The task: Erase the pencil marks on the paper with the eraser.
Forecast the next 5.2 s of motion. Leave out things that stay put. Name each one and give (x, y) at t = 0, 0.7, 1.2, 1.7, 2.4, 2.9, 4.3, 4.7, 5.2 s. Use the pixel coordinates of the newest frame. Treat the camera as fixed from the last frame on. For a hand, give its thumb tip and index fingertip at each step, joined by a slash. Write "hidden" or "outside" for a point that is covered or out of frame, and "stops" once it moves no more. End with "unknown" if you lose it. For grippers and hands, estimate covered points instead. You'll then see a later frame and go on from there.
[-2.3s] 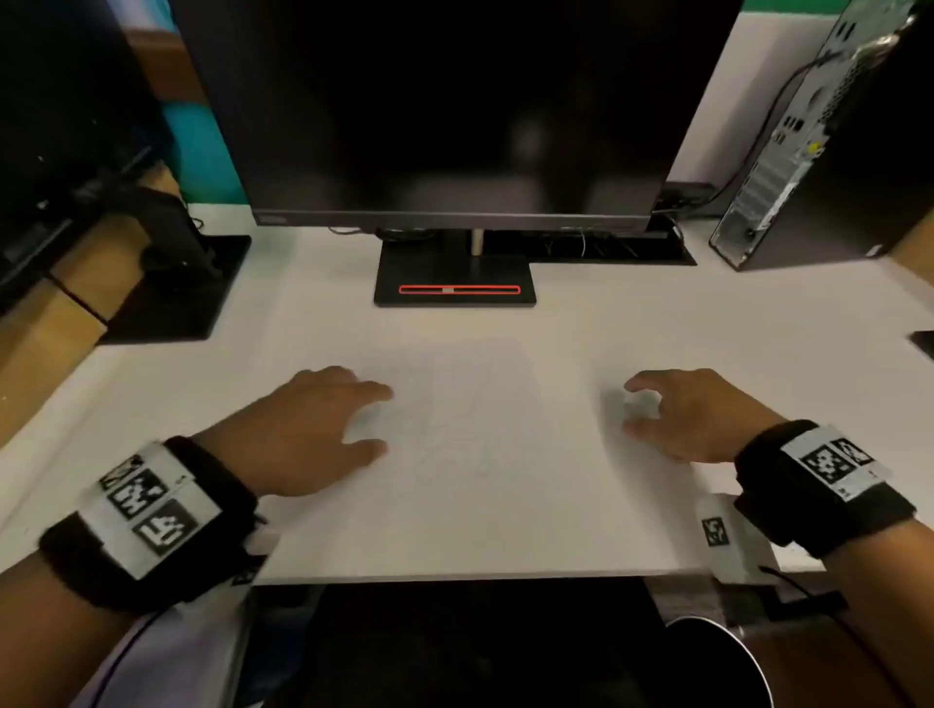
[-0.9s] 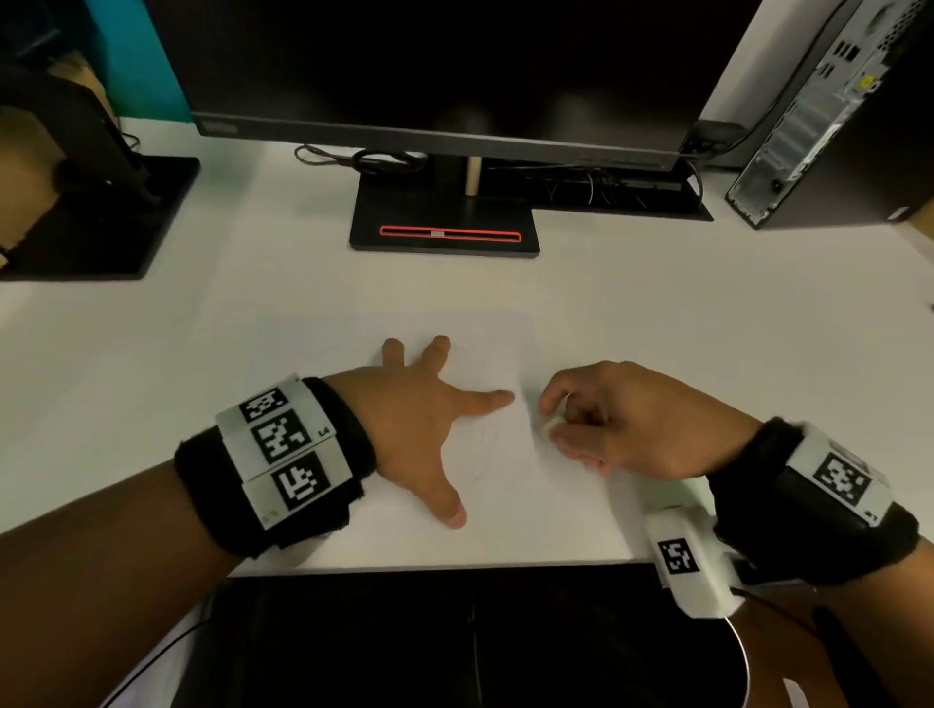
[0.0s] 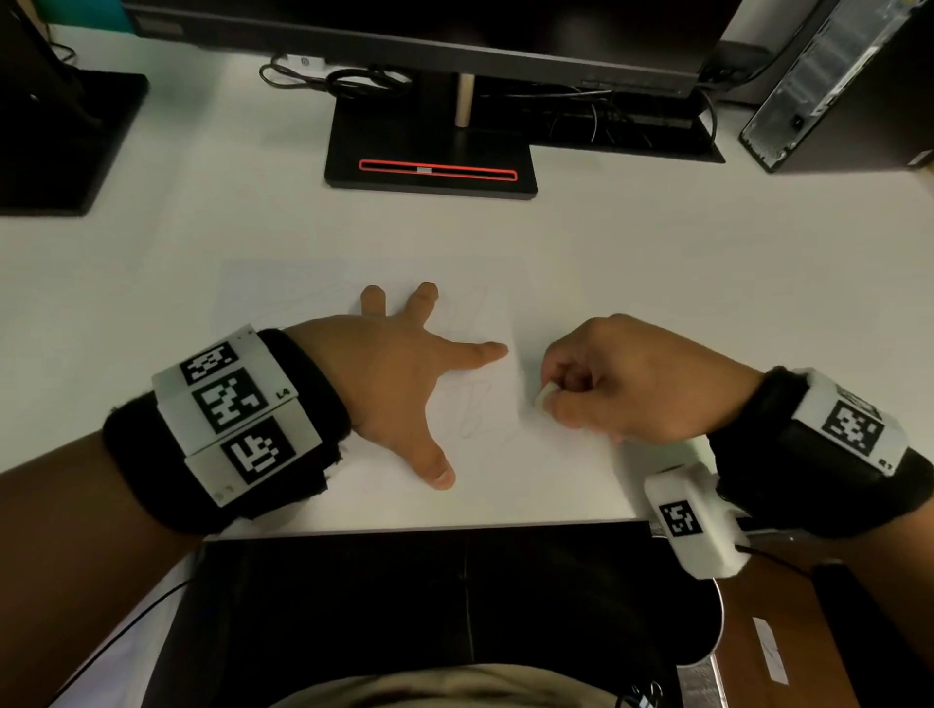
small white eraser: (546, 394) (544, 391) (522, 424) (517, 401) (517, 423) (530, 359) (520, 325) (511, 317) (500, 320)
left hand: (447, 488)/(502, 346) (447, 487)/(501, 347) (448, 488)/(503, 346) (449, 488)/(503, 346) (447, 487)/(499, 336) (441, 489)/(470, 318) (443, 484)/(449, 310) stops
right hand: (549, 397)/(561, 412) (547, 395)/(562, 410) (524, 424)/(543, 438) (514, 407)/(537, 416) (519, 428)/(538, 439) (527, 363)/(546, 375) (524, 325)/(541, 345) (514, 321)/(528, 342) (500, 321)/(518, 345)

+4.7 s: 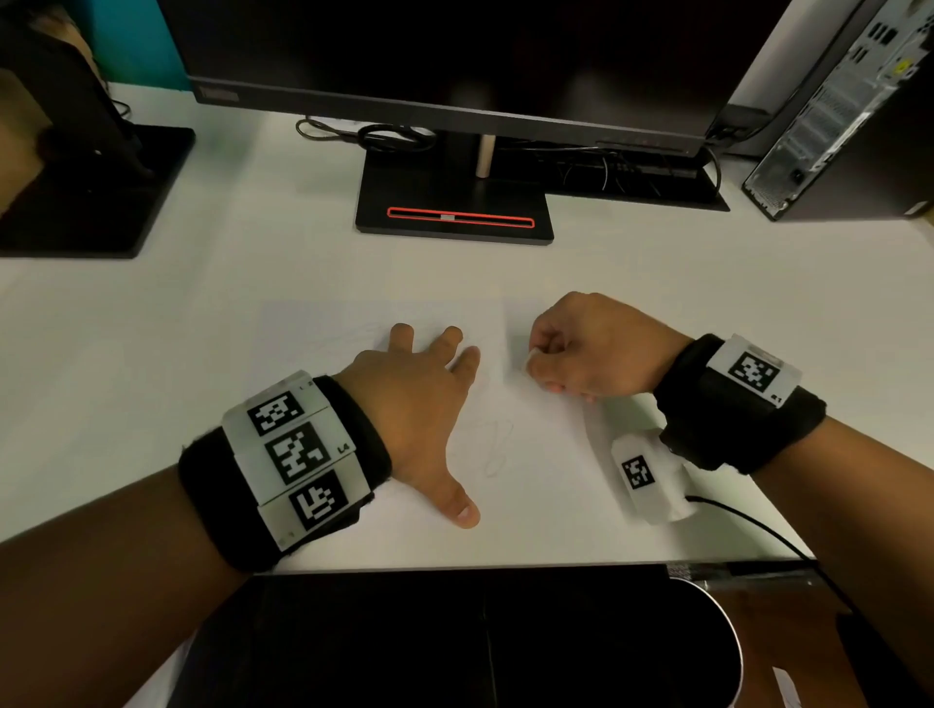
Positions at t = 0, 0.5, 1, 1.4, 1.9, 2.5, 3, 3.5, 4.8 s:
small white eraser: (533, 359) (522, 362) (507, 383) (511, 376) (498, 410) (519, 425) (503, 422) (503, 398) (511, 452)
left hand: (472, 522)/(475, 348) (472, 523)/(473, 349) (462, 472)/(465, 339) (463, 471)/(458, 336) (462, 475)/(471, 341) stops
right hand: (535, 363)/(549, 383) (522, 362)/(539, 386) (515, 383)/(531, 399) (515, 374)/(531, 393) (506, 411)/(521, 422) (525, 424)/(540, 439) (503, 425)/(522, 435) (502, 402)/(522, 409) (506, 455)/(529, 461)

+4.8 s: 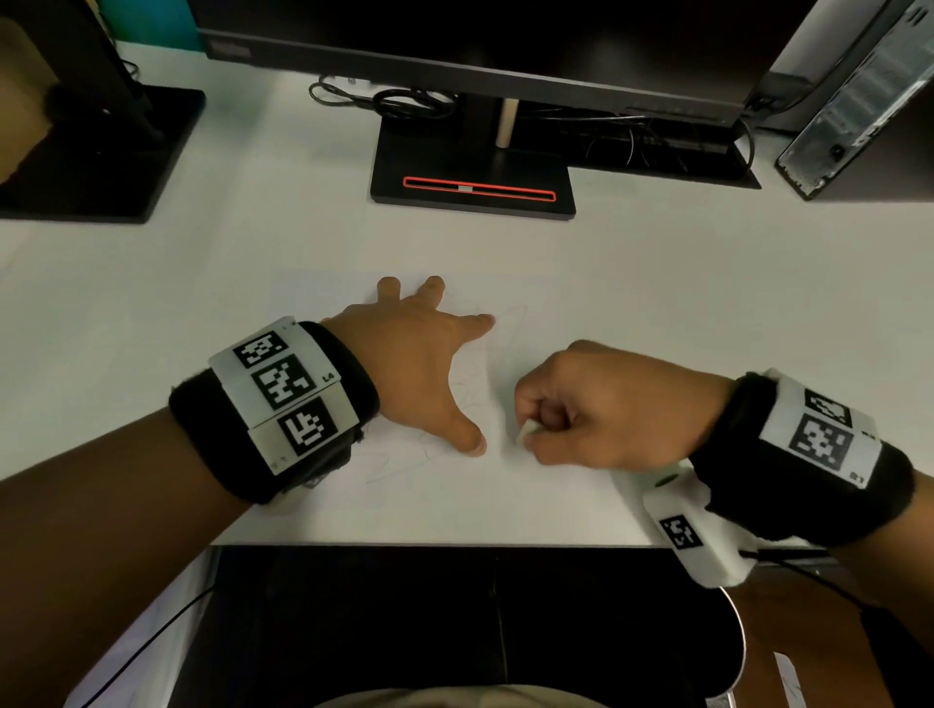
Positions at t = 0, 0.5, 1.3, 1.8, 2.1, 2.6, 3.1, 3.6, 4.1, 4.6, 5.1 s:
small white eraser: (528, 431) (552, 419) (516, 418) (509, 415) (511, 398) (514, 370) (517, 369) (504, 381) (515, 345) (509, 360) (518, 329)
right hand: (524, 434)/(547, 441) (546, 422)/(571, 430) (509, 421)/(536, 427) (508, 420)/(531, 429) (514, 399)/(535, 413) (513, 379)/(531, 399) (518, 375)/(538, 399) (507, 380)/(526, 404) (515, 340)/(529, 367) (506, 356)/(522, 378) (519, 329)/(534, 354)

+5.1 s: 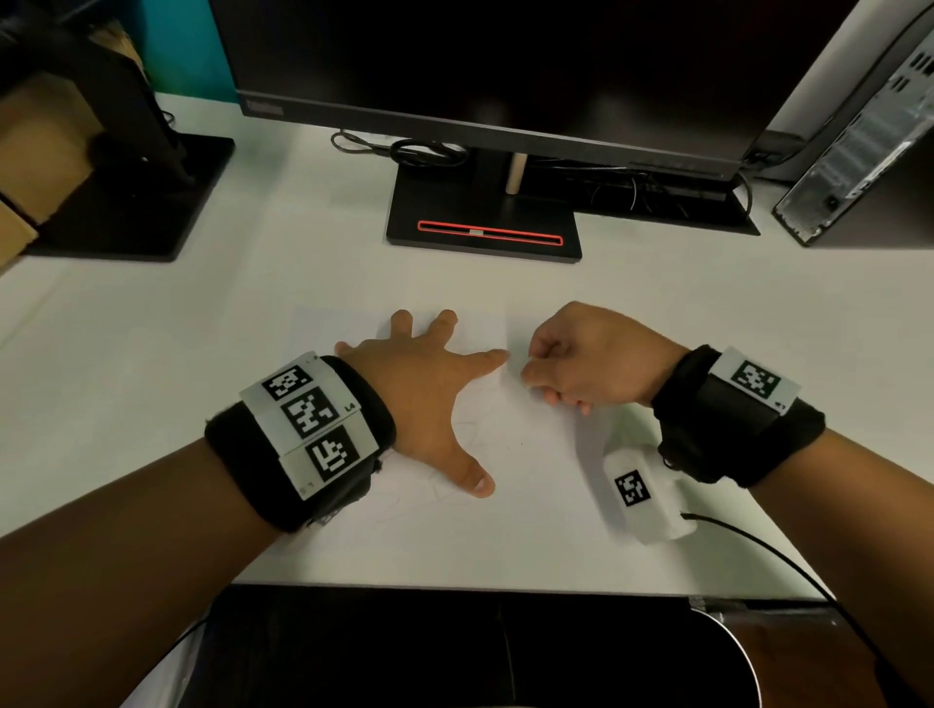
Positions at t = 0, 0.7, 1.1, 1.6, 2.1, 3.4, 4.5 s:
small white eraser: (527, 369) (528, 380) (540, 378) (529, 368) (533, 350) (518, 349) (505, 389)
left hand: (492, 496)/(502, 351) (492, 497)/(501, 352) (493, 496)/(503, 351) (492, 497)/(502, 352) (491, 495)/(498, 343) (488, 496)/(472, 339) (487, 495)/(472, 339)
right hand: (528, 370)/(542, 394) (529, 375)/(544, 398) (538, 369)/(554, 389) (534, 360)/(546, 382) (536, 346)/(546, 366) (517, 344)/(531, 365) (509, 388)/(530, 407)

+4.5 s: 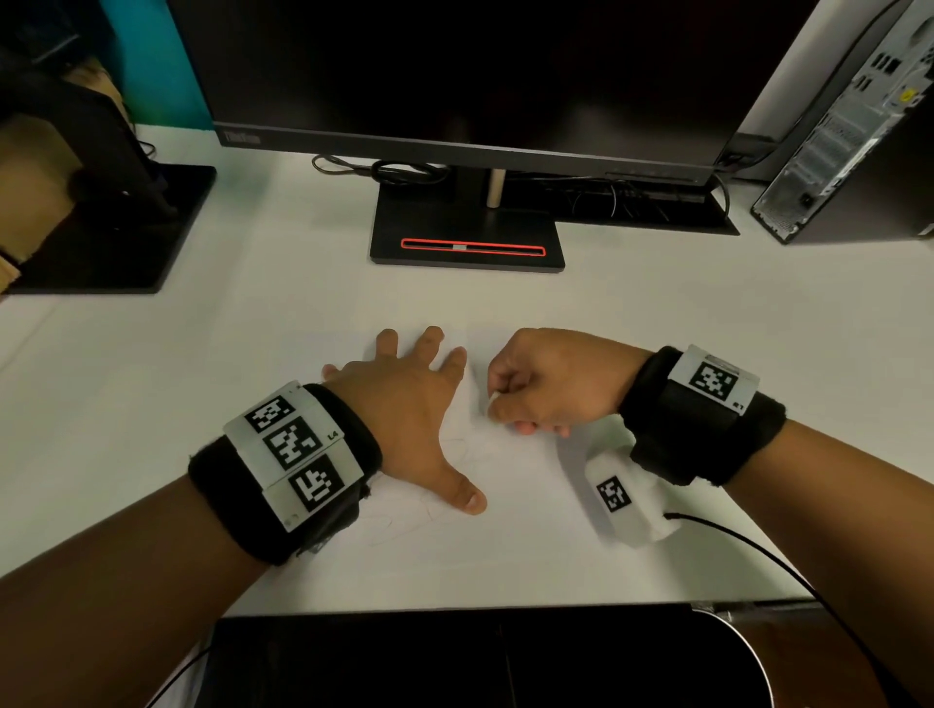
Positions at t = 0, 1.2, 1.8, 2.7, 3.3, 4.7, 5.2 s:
small white eraser: (493, 403) (489, 435) (485, 453) (479, 428) (486, 417) (663, 378) (682, 341)
white paper sheet with pencil marks: (420, 458) (420, 458) (420, 458) (420, 458) (420, 458) (461, 468) (464, 467)
left hand: (480, 511)/(459, 354) (478, 512)/(460, 354) (481, 513)/(462, 355) (479, 512)/(449, 353) (480, 515)/(441, 351) (476, 533)/(476, 359) (479, 540)/(479, 361)
right hand: (498, 402)/(519, 420) (490, 437)/(509, 448) (484, 456)/(499, 467) (478, 428)/(499, 439) (493, 416)/(512, 432) (660, 384)/(653, 389) (671, 341)/(660, 340)

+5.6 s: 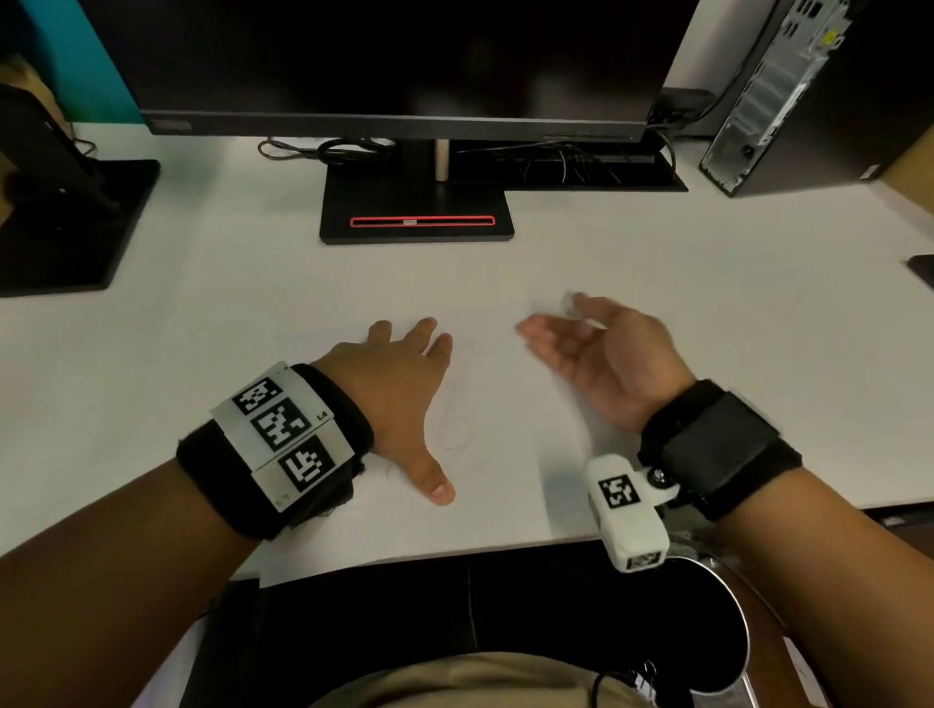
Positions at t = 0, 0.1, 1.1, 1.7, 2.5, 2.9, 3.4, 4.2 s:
small white eraser: (572, 302) (601, 296) (573, 262) (520, 408) (511, 402) (507, 465) (514, 450) (489, 457)
left hand: (442, 505)/(444, 337) (443, 504)/(445, 337) (443, 504)/(436, 335) (445, 516)/(474, 350) stops
right hand: (569, 309)/(564, 310) (594, 301)/(593, 302) (568, 264)/(562, 267) (512, 416)/(535, 430) (503, 407)/(527, 417) (497, 466)/(527, 470) (506, 452)/(532, 460) (479, 460)/(510, 466)

